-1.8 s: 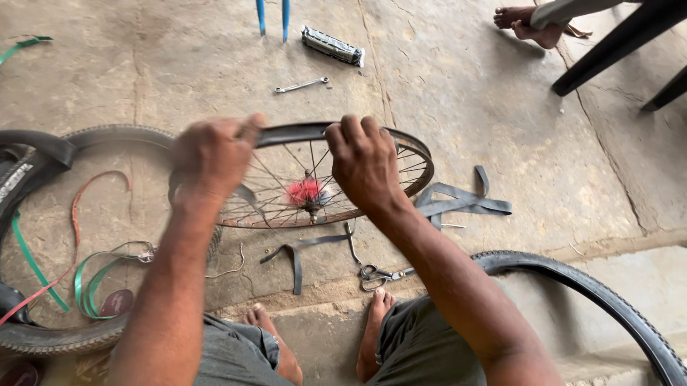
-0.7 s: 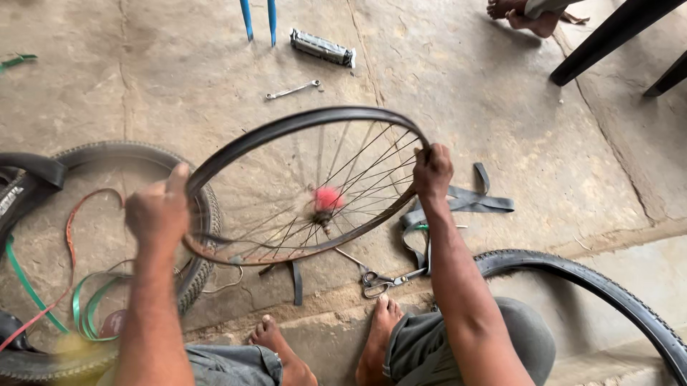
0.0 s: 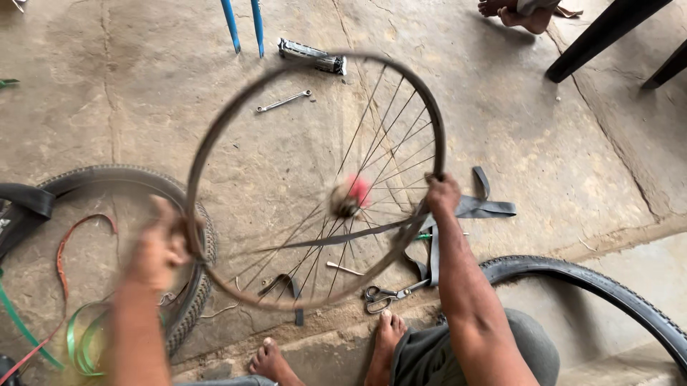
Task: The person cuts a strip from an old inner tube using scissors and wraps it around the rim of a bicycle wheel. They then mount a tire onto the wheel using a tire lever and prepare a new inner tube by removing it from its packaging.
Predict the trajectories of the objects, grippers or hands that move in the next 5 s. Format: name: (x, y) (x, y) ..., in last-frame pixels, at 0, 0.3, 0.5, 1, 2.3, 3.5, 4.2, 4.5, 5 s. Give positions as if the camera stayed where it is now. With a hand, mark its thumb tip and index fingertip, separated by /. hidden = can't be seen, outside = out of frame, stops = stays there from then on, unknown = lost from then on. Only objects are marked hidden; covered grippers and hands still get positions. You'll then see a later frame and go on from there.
spoked bicycle wheel with red hub tuft: (327, 188) (288, 227) (286, 276) (289, 259) (280, 232) (254, 185) (241, 199) (247, 197) (255, 199)
grey rubber rim strip: (333, 239) (247, 215) (253, 192) (247, 257) (289, 234) (260, 185) (251, 206) (260, 212) (232, 146)
left hand: (154, 194)/(192, 217) (16, 127)/(121, 101) (135, 137)/(198, 125) outside/(240, 364) outside (237, 145)/(239, 142) (242, 145)/(177, 108) (242, 142)/(177, 104) (254, 159)/(209, 131)
right hand: (419, 171)/(428, 173) (347, 242)/(346, 240) (312, 337)/(318, 320) (301, 309)/(307, 322) (315, 317)/(318, 329) (288, 235)/(284, 250) (274, 255)/(273, 236) (292, 257)/(286, 225) (312, 225)/(310, 211)

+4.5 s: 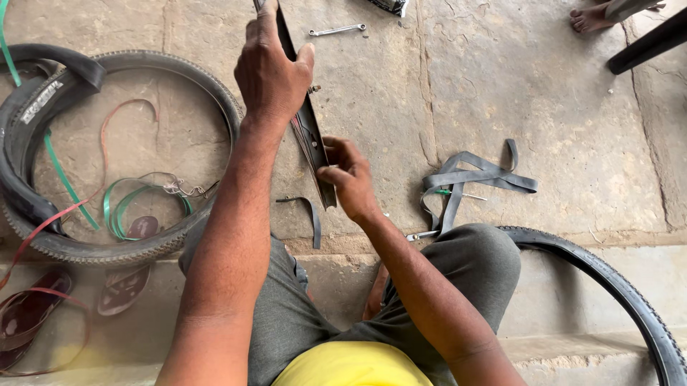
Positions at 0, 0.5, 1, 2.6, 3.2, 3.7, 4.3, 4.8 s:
spoked bicycle wheel with red hub tuft: (299, 99) (306, 102) (353, 96) (360, 108) (361, 103) (361, 103) (361, 118) (360, 113)
grey rubber rim strip: (307, 118) (296, 45) (332, 153) hidden hidden hidden hidden hidden
black knobby Bedrock Rhino tire: (547, 335) (547, 335) (547, 335) (647, 272) (363, 94) (357, 110) (357, 117) (361, 112)
left hand: (307, 42)/outside (313, 63)/(277, 25) (317, 108)/(300, 93) (308, 90)/(305, 99) (262, 24)/(284, 43) (296, 68)/(259, 53) (292, 94)/(252, 86) (280, 99)/(254, 84)
right hand: (325, 169)/(325, 141) (350, 144)/(350, 132) (526, 152)/(524, 146) (592, 184)/(664, 147) (380, 201)/(376, 161) (423, 149)/(423, 131) (456, 135)/(466, 148) (456, 130)/(484, 137)

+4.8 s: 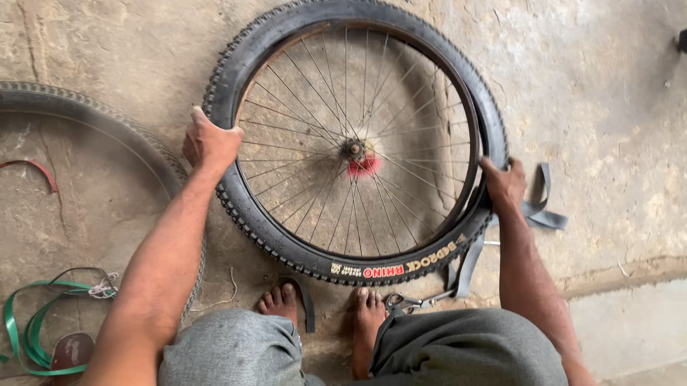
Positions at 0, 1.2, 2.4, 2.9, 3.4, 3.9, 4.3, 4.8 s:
spoked bicycle wheel with red hub tuft: (355, 148) (354, 148) (350, 154) (349, 123) (352, 126) (354, 128) (351, 131) (348, 130)
black knobby Bedrock Rhino tire: (354, 139) (355, 132) (346, 145) (343, 117) (343, 117) (346, 124) (342, 121) (340, 120)
left hand: (240, 127)/(197, 105) (232, 128)/(191, 101) (238, 158)/(185, 127) (236, 129)/(168, 97) (245, 157)/(192, 132) (245, 155)/(178, 135) (249, 158)/(211, 133) (247, 168)/(184, 152)
right hand: (478, 155)/(509, 156) (464, 156)/(508, 146) (456, 173)/(490, 160) (453, 151)/(486, 141) (421, 183)/(431, 168) (414, 189)/(426, 182) (418, 199)/(426, 184) (392, 265)/(394, 258)

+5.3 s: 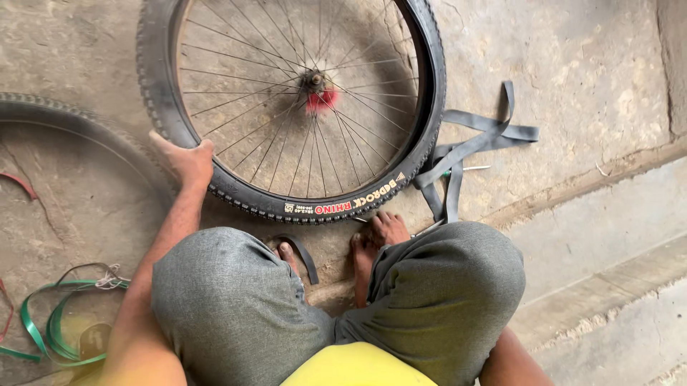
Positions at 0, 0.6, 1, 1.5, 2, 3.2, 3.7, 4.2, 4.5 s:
spoked bicycle wheel with red hub tuft: (309, 81) (313, 86) (314, 86) (316, 89) (323, 85) (323, 85) (315, 87) (329, 75) (334, 75)
black knobby Bedrock Rhino tire: (292, 73) (300, 80) (301, 85) (303, 80) (313, 67) (313, 68) (308, 74) (318, 61) (331, 63)
small metal tire lever: (363, 221) (408, 202) (366, 126) (249, 143) (218, 151) (206, 161) (200, 170) (264, 147) (261, 163)
left hand: (209, 137)/(147, 126) (210, 125)/(146, 108) (213, 122)/(147, 103) (210, 121)/(143, 102) (212, 135)/(148, 117) (211, 137)/(154, 115) (218, 132)/(149, 115) (231, 112)/(157, 107) (251, 151)/(203, 155)
right hand: (364, 246)/(364, 243) (415, 197)/(411, 195) (388, 130)/(389, 133) (270, 154)/(263, 152) (234, 157)/(230, 160) (213, 170)/(215, 177) (193, 173)/(201, 175) (277, 158)/(275, 155) (280, 168)/(279, 173)

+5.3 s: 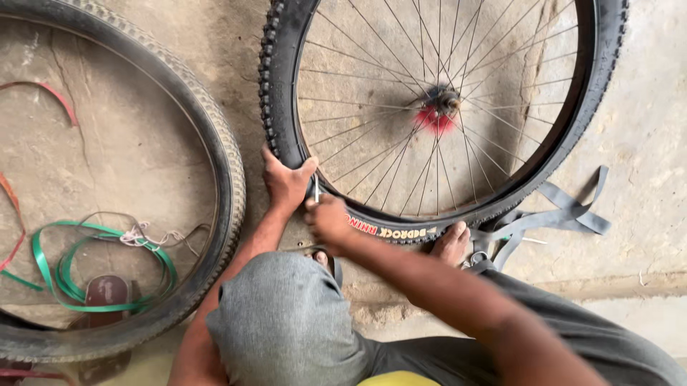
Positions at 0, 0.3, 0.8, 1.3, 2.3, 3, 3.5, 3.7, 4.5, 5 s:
small metal tire lever: (317, 190) (308, 184) (308, 186) (309, 182) (318, 187) (306, 183) (305, 186) (308, 183) (323, 161) (301, 174)
left hand: (316, 154)/(273, 135) (308, 141)/(293, 138) (308, 147)/(314, 139) (307, 139)/(302, 132) (312, 148)/(271, 118) (325, 104)/(317, 77) (342, 141)/(330, 108) (329, 107)/(329, 87) (303, 125)/(255, 82) (308, 126)/(256, 83)
right hand: (303, 194)/(299, 201) (295, 185)/(290, 194) (296, 185)/(289, 193) (296, 185)/(288, 191) (307, 204)/(307, 205) (293, 176)/(286, 191) (294, 178)/(285, 193) (294, 183)/(290, 197) (323, 165)/(335, 181) (290, 173)/(287, 180)

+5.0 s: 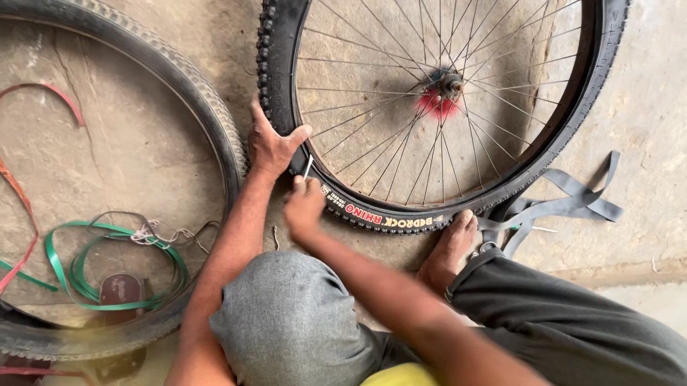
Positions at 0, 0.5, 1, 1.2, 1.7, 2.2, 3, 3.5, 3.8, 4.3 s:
spoked bicycle wheel with red hub tuft: (441, 84) (442, 79) (441, 80) (442, 83) (432, 73) (434, 70) (439, 81) stops
black knobby Bedrock Rhino tire: (440, 68) (435, 73) (434, 72) (433, 74) (410, 68) (417, 70) (431, 80) (428, 77) stops
small metal tire lever: (307, 168) (352, 178) (354, 182) (348, 201) (326, 193) (336, 169) (341, 178) (318, 189) (343, 180) (373, 190)
left hand: (313, 120)/(259, 78) (318, 105)/(256, 65) (316, 112)/(256, 74) (318, 112)/(258, 75) (308, 100)/(239, 61) (308, 94)/(242, 64) (313, 117)/(261, 86) (317, 109)/(257, 76) (311, 107)/(260, 75) (311, 111)/(263, 80)
right hand: (296, 168)/(293, 176) (360, 174)/(363, 181) (360, 189)/(349, 188) (340, 214)/(341, 210) (313, 208)/(314, 207) (349, 185)/(335, 171) (358, 185)/(349, 191) (303, 197)/(303, 203) (355, 189)/(357, 190) (380, 192)/(381, 196)

